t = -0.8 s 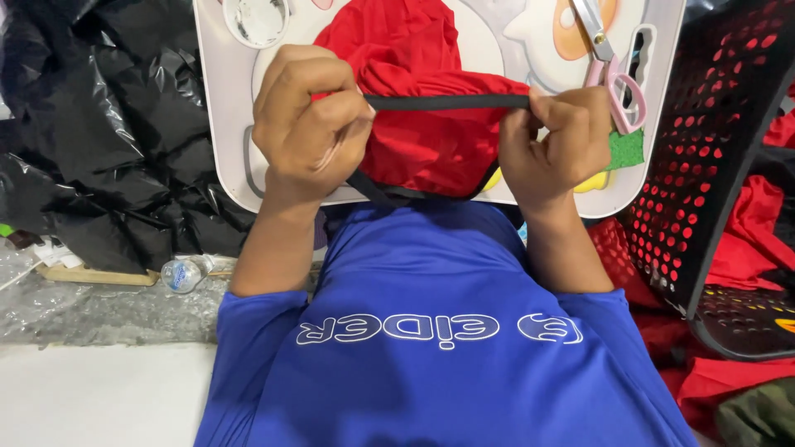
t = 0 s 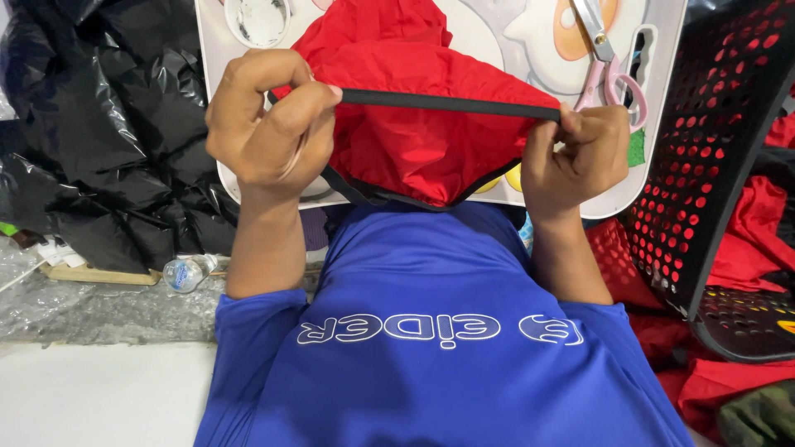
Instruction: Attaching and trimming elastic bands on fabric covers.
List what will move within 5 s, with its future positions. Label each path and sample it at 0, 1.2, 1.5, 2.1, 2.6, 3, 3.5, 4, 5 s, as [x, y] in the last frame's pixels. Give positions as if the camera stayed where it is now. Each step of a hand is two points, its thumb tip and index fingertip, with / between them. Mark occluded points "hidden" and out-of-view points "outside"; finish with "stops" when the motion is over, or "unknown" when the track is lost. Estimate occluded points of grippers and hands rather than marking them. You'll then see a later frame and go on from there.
red fabric cover with black elastic trim: [407, 102] [420, 100] [417, 100] [421, 100] [420, 99] [421, 100] [424, 96] [427, 98] [434, 90]
left hand: [327, 74]/[335, 92] [420, 148]/[418, 114] [415, 127]/[402, 110] [418, 121]/[419, 114] [424, 119]/[431, 114] [426, 120]/[418, 137] [424, 122]/[415, 130] [425, 120]/[435, 108] [445, 118]/[442, 113]
right hand: [556, 105]/[563, 131] [529, 105]/[541, 100] [529, 100]/[528, 87] [486, 106]/[486, 125] [481, 114]/[489, 129] [488, 114]/[486, 128] [467, 122]/[473, 134] [445, 129]/[459, 125] [462, 131]/[469, 120]

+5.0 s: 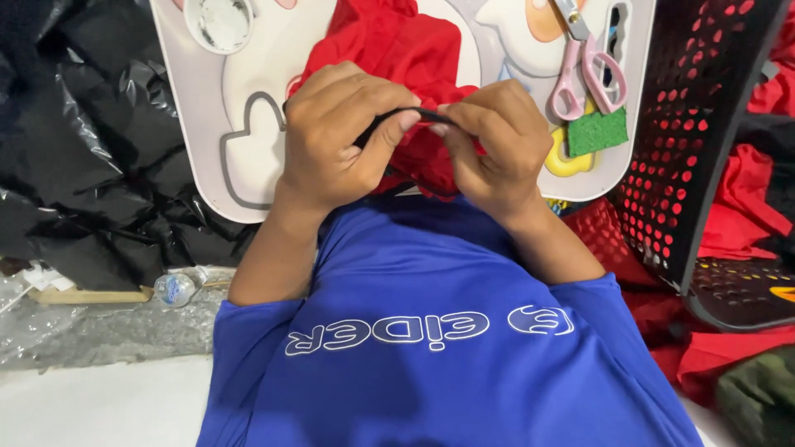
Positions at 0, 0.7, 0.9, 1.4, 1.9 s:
left hand: [416, 114]/[413, 109] [415, 105]/[415, 105] [405, 101]/[399, 68] [402, 113]/[417, 96] [404, 101]/[409, 102]
right hand: [438, 125]/[443, 113] [436, 118]/[441, 103] [446, 108]/[449, 110] [441, 111]/[444, 108] [468, 113]/[477, 104]

